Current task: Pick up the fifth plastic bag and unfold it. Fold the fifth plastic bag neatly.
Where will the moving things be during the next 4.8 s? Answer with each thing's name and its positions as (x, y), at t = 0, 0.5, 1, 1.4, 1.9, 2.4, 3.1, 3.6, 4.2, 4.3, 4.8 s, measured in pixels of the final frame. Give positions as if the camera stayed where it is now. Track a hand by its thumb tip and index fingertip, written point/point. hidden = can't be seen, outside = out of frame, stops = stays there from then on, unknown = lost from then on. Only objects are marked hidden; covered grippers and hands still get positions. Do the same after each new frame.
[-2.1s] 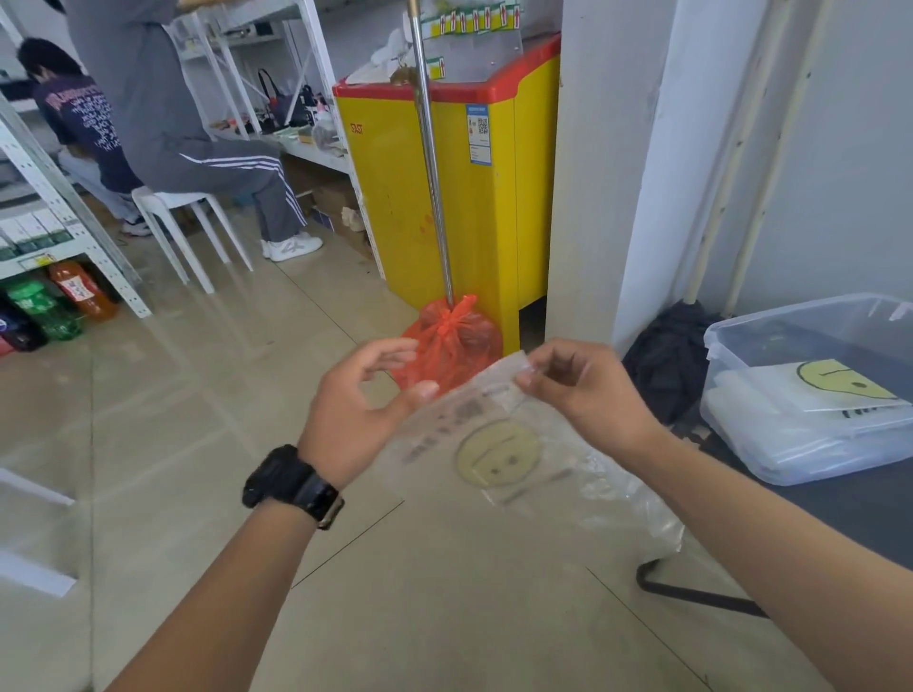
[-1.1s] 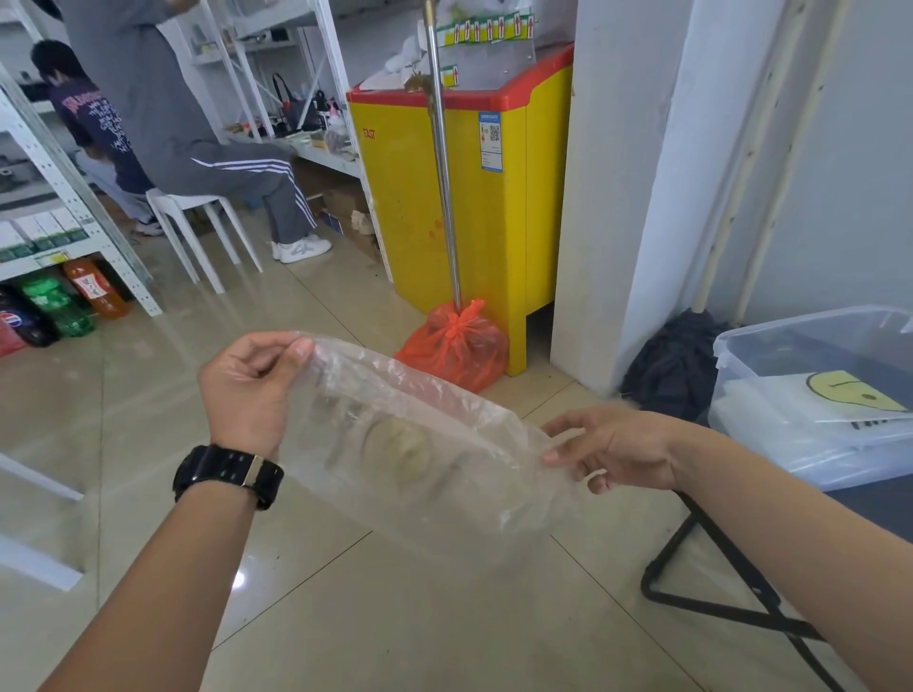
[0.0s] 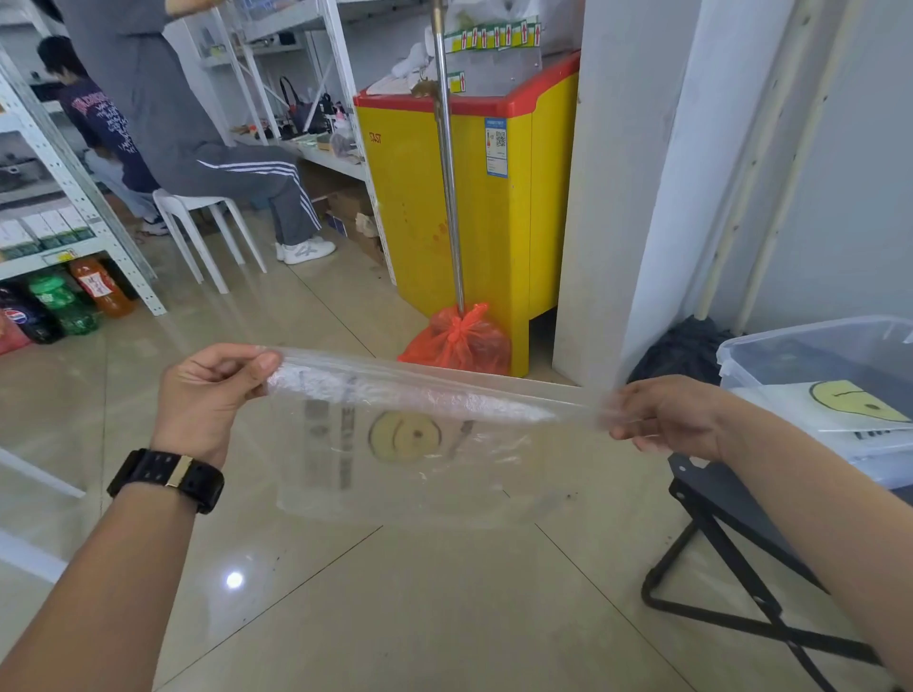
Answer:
clear smiley-face plastic bag: (428, 437) (462, 457) (415, 478) (504, 445) (506, 436) (491, 436) (486, 422) (489, 432) (509, 463) (506, 464) (474, 436)
left hand: (272, 359)/(264, 351) (488, 419)/(476, 411) (405, 375)/(399, 365) (405, 411)/(406, 414) (416, 389)/(420, 393) (392, 400)/(392, 368) (381, 386)/(382, 374) (381, 392)/(386, 399) (474, 426)/(472, 429) (470, 422)/(470, 423) (414, 373)/(423, 365)
right hand: (617, 419)/(604, 406) (468, 443)/(480, 450) (514, 499)/(512, 431) (548, 374)/(548, 384) (588, 349)/(580, 350) (578, 389)/(571, 375) (589, 382)/(582, 371) (589, 383)/(591, 388) (552, 403)/(555, 391) (548, 404)/(557, 406) (589, 415)/(570, 380)

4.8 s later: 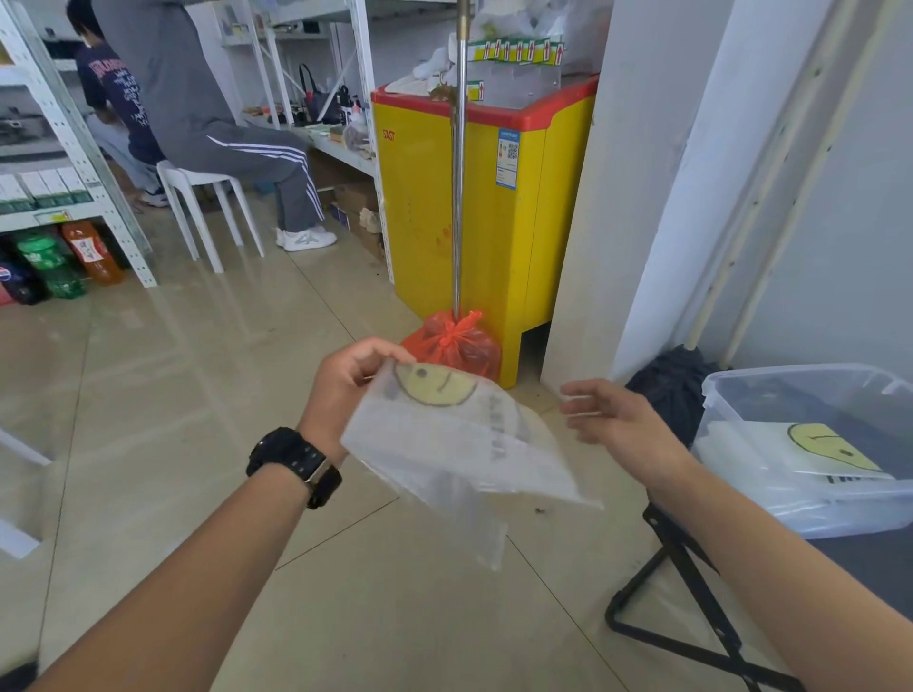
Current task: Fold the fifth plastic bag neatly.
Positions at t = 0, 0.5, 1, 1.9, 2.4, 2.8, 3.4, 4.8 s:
clear smiley-face plastic bag: (456, 442) (446, 434) (451, 431) (508, 492) (467, 506) (482, 506) (461, 491) (433, 434)
left hand: (403, 374)/(413, 367) (379, 358)/(390, 362) (387, 366)/(402, 364) (449, 402)/(455, 428) (462, 436)/(461, 455) (489, 438)/(472, 454) (454, 381)/(450, 393) (375, 330)/(386, 336)
right hand: (573, 433)/(557, 396) (551, 404)/(540, 397) (540, 419)/(534, 386) (515, 432)/(513, 421) (489, 480)/(491, 479) (499, 442)/(519, 456) (530, 403)/(534, 414) (509, 445)/(516, 466)

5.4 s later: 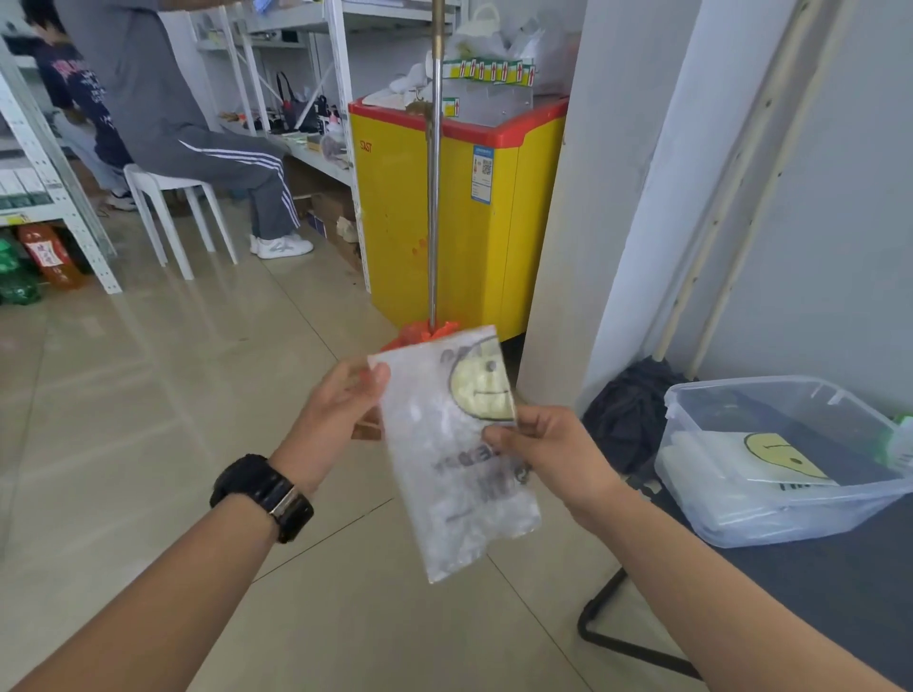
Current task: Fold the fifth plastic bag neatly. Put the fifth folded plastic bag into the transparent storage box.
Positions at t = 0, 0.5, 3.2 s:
clear smiley-face plastic bag: (456, 449) (466, 431) (473, 422)
left hand: (400, 364)/(399, 364) (421, 432)/(428, 390) (465, 366)/(501, 380)
right hand: (486, 429)/(474, 424) (503, 424)/(483, 408) (518, 393)/(511, 395)

